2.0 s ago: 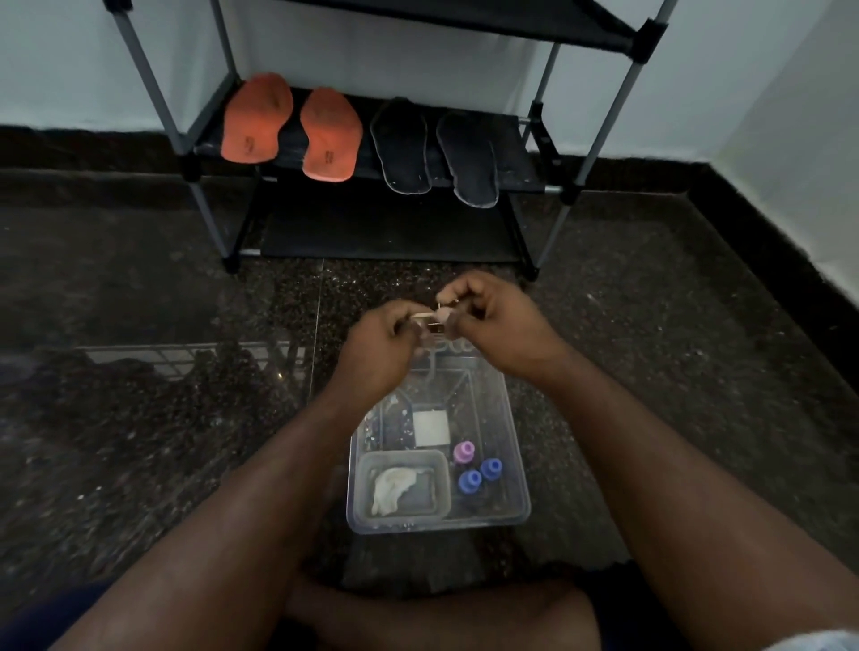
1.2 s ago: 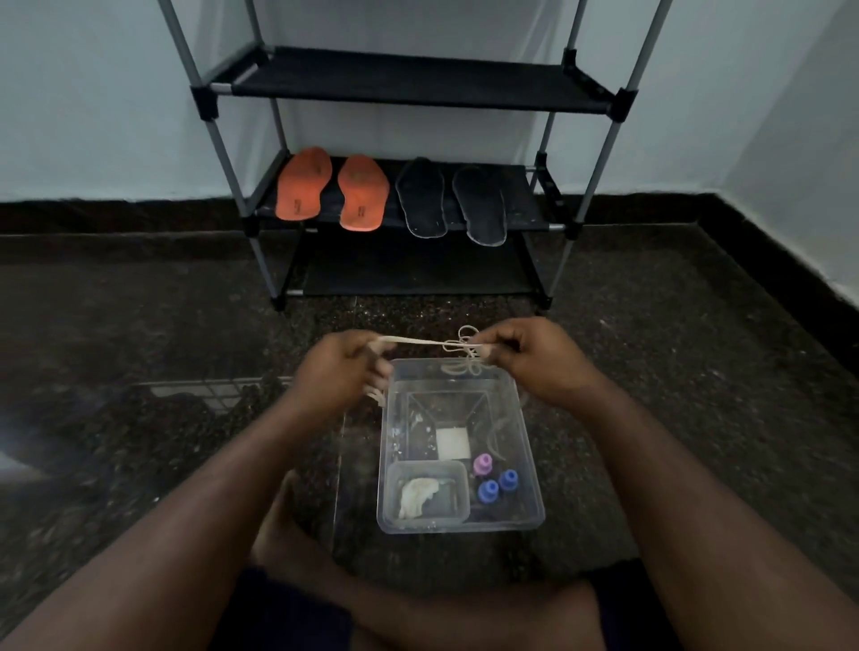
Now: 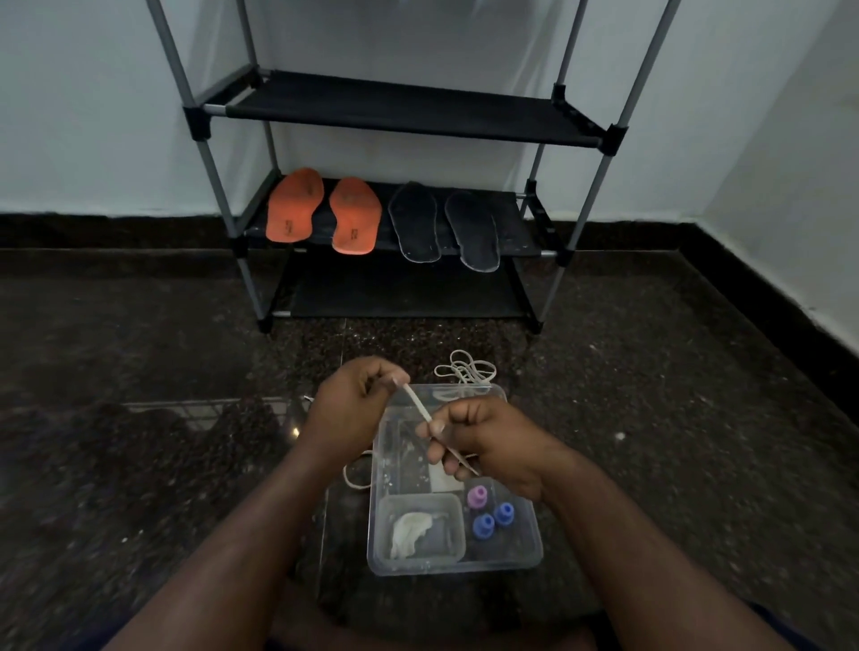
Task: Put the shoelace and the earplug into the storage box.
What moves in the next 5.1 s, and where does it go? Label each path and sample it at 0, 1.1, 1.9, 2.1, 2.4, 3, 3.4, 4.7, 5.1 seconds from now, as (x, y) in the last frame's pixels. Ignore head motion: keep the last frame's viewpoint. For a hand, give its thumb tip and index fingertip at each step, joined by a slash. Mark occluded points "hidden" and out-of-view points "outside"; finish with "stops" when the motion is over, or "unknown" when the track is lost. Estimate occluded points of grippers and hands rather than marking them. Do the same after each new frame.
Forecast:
white shoelace: (417, 403) (429, 399) (434, 402) (454, 370) (446, 388) (465, 364) (435, 415) (456, 371) (440, 376)
left hand: (398, 373)/(404, 383) (414, 385)/(423, 393) (417, 386)/(424, 396) (434, 404)/(439, 417) (446, 419)/(449, 426) (447, 416)/(446, 432) (430, 412)/(432, 413) (455, 400)/(453, 395) (447, 392)/(433, 374)
right hand: (432, 427)/(421, 437) (426, 405)/(407, 412) (430, 407)/(411, 412) (457, 368)/(439, 350) (448, 395)/(434, 395) (458, 366)/(449, 345) (440, 418)/(430, 436) (462, 368)/(445, 354) (449, 370)/(426, 360)

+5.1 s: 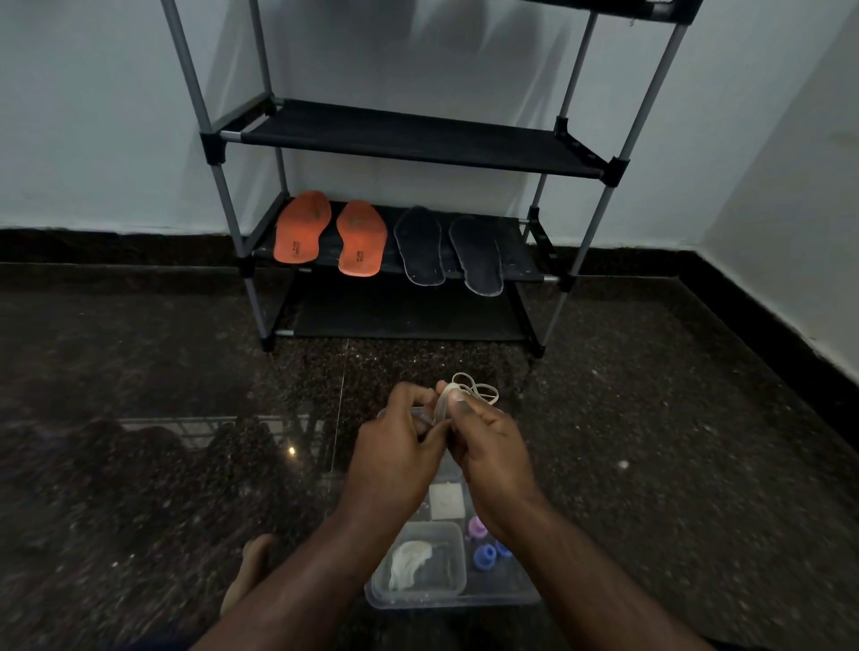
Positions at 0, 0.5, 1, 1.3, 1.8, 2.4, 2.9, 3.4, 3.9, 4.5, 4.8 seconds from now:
white shoelace: (444, 401) (446, 399) (443, 403) (421, 405) (446, 407) (435, 429) (433, 423) (432, 427) (405, 435) stops
left hand: (451, 417)/(438, 399) (446, 413)/(442, 428) (434, 422)/(428, 434) (408, 411)/(405, 427) (438, 417)/(439, 428) (426, 426)/(425, 409) (419, 422)/(420, 411) (376, 420)/(368, 413) (372, 476)/(370, 459) (373, 476)/(372, 458) (379, 472)/(375, 455)
right hand: (454, 395)/(431, 385) (441, 405)/(428, 386) (443, 420)/(424, 429) (452, 423)/(448, 409) (445, 422)/(442, 413) (435, 439)/(431, 426) (445, 426)/(449, 411) (439, 429)/(443, 418) (410, 436)/(416, 428) (435, 442)/(425, 439) (450, 409)/(439, 407)

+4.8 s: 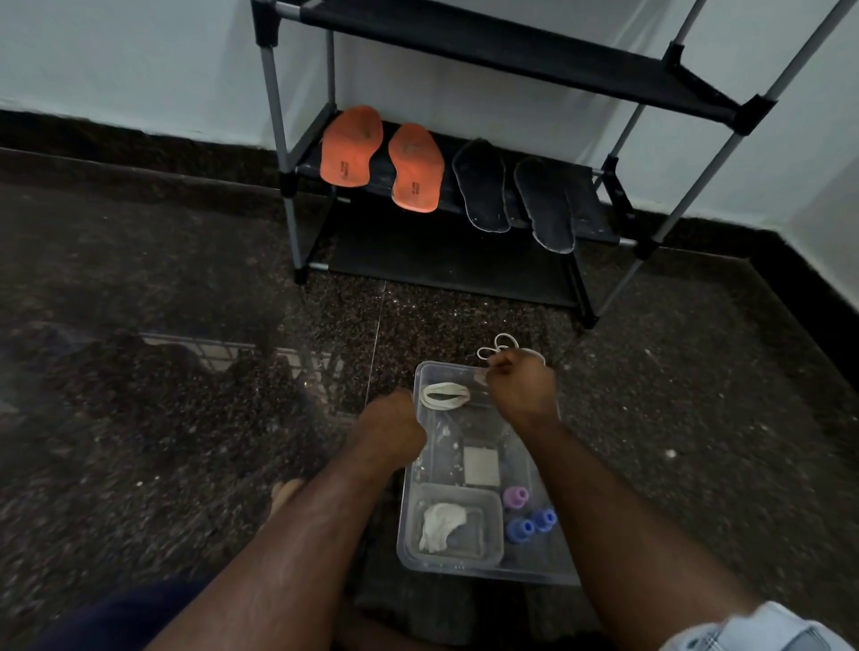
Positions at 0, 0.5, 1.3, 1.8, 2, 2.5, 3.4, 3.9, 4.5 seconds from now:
white shoelace: (506, 348) (509, 357) (515, 372) (514, 381) (524, 368) (494, 397) (510, 369) (530, 346) (493, 390)
left hand: (417, 428)/(412, 409) (425, 407)/(429, 394) (496, 383)/(508, 383) (493, 380)/(503, 391) (513, 395)/(517, 409) (498, 380)/(500, 381) (493, 341)/(505, 337) (519, 397)/(520, 429) (488, 365)/(498, 366)
right hand: (499, 372)/(486, 368) (532, 342)/(527, 342) (515, 418)/(509, 427) (539, 369)/(516, 351) (552, 348)/(545, 326) (508, 407)/(491, 419) (524, 376)/(504, 360) (545, 348)/(529, 328) (507, 394)/(479, 403)

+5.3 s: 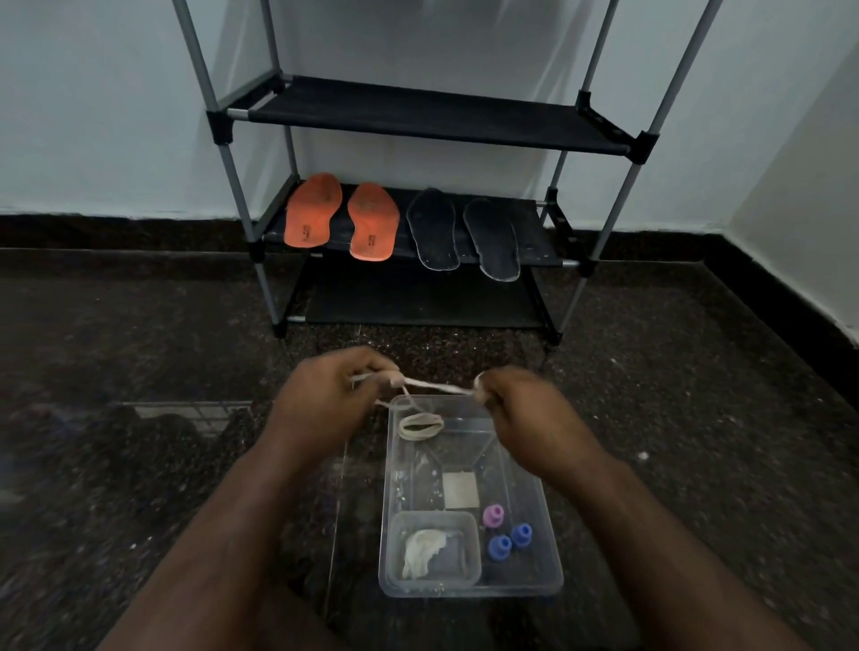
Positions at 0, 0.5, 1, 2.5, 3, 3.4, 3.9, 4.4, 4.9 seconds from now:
white shoelace: (429, 385) (396, 394) (428, 404) (506, 346) (460, 386) (461, 382) (436, 394) (477, 378) (461, 391)
left hand: (398, 376)/(400, 370) (341, 383)/(341, 389) (419, 386)/(426, 397) (387, 409)/(382, 426) (446, 394)/(466, 396) (454, 415)/(454, 416) (418, 375)/(409, 396) (413, 435)/(414, 398) (430, 394)/(448, 404)
right hand: (485, 392)/(475, 400) (484, 382)/(475, 397) (436, 424)/(426, 441) (550, 320)/(532, 322) (467, 355)/(444, 356) (462, 382)/(447, 392) (452, 400)/(433, 414) (494, 349)/(478, 358) (471, 356)/(450, 362)

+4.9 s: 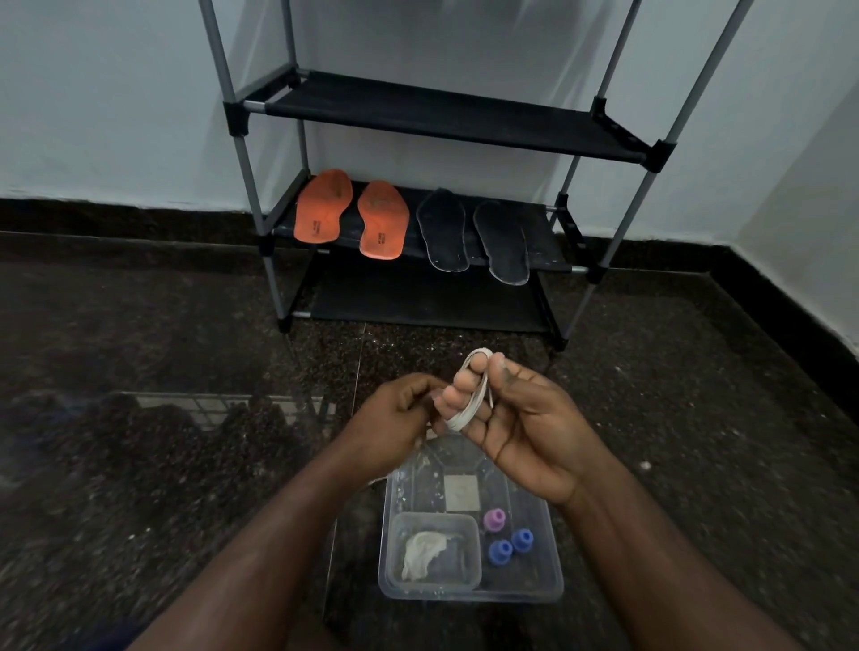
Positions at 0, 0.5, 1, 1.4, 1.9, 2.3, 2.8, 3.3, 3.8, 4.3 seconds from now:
white shoelace: (471, 393) (492, 378) (450, 431) (477, 378) (457, 406) (464, 414) (487, 379) (470, 377) (455, 379) (440, 384)
left hand: (439, 394)/(457, 405) (474, 425)/(459, 440) (434, 390)/(433, 392) (453, 410)/(463, 425) (454, 408)/(455, 411) (428, 383)/(434, 395) (471, 416)/(463, 437) (468, 392)/(472, 399) (458, 391)/(457, 408) (431, 385)/(436, 395)
right hand: (484, 358)/(463, 364) (492, 366)/(474, 366) (446, 415)/(424, 434) (489, 355)/(466, 348) (460, 404)/(451, 423) (463, 379)/(441, 396) (494, 357)/(471, 358) (480, 369)/(450, 368) (456, 385)/(438, 366) (441, 407)/(420, 397)

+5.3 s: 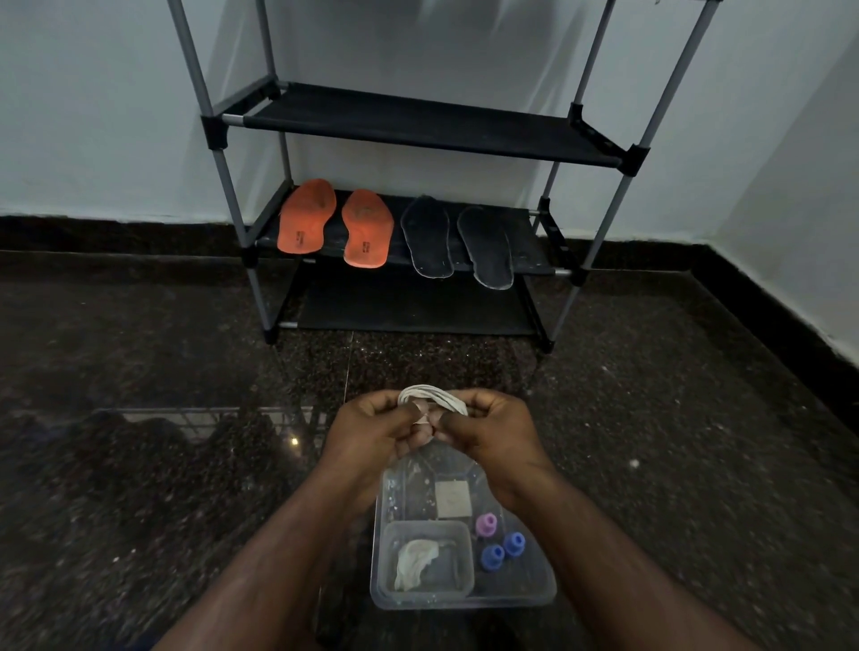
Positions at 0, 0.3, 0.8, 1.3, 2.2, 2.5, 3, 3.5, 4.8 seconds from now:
white shoelace: (432, 401) (430, 401) (436, 406) (437, 410) (462, 429) (464, 433) (461, 433) (456, 434) (525, 389)
clear plastic storage box: (460, 509) (460, 509) (460, 509) (460, 509) (460, 509) (460, 509) (460, 509) (460, 509) (517, 448)
left hand: (424, 406)/(429, 402) (421, 412)/(426, 406) (428, 418)/(431, 412) (428, 424)/(430, 416) (383, 474)/(378, 447) (382, 473)/(380, 448) (384, 472)/(380, 447) (386, 476)/(379, 452) (451, 479)/(468, 463)
right hand: (431, 417)/(433, 400) (431, 419)/(440, 386) (447, 414)/(451, 389) (447, 417)/(454, 399) (471, 435)/(477, 423) (481, 432)/(486, 421) (487, 428)/(480, 430) (462, 435)/(460, 428) (607, 480)/(600, 468)

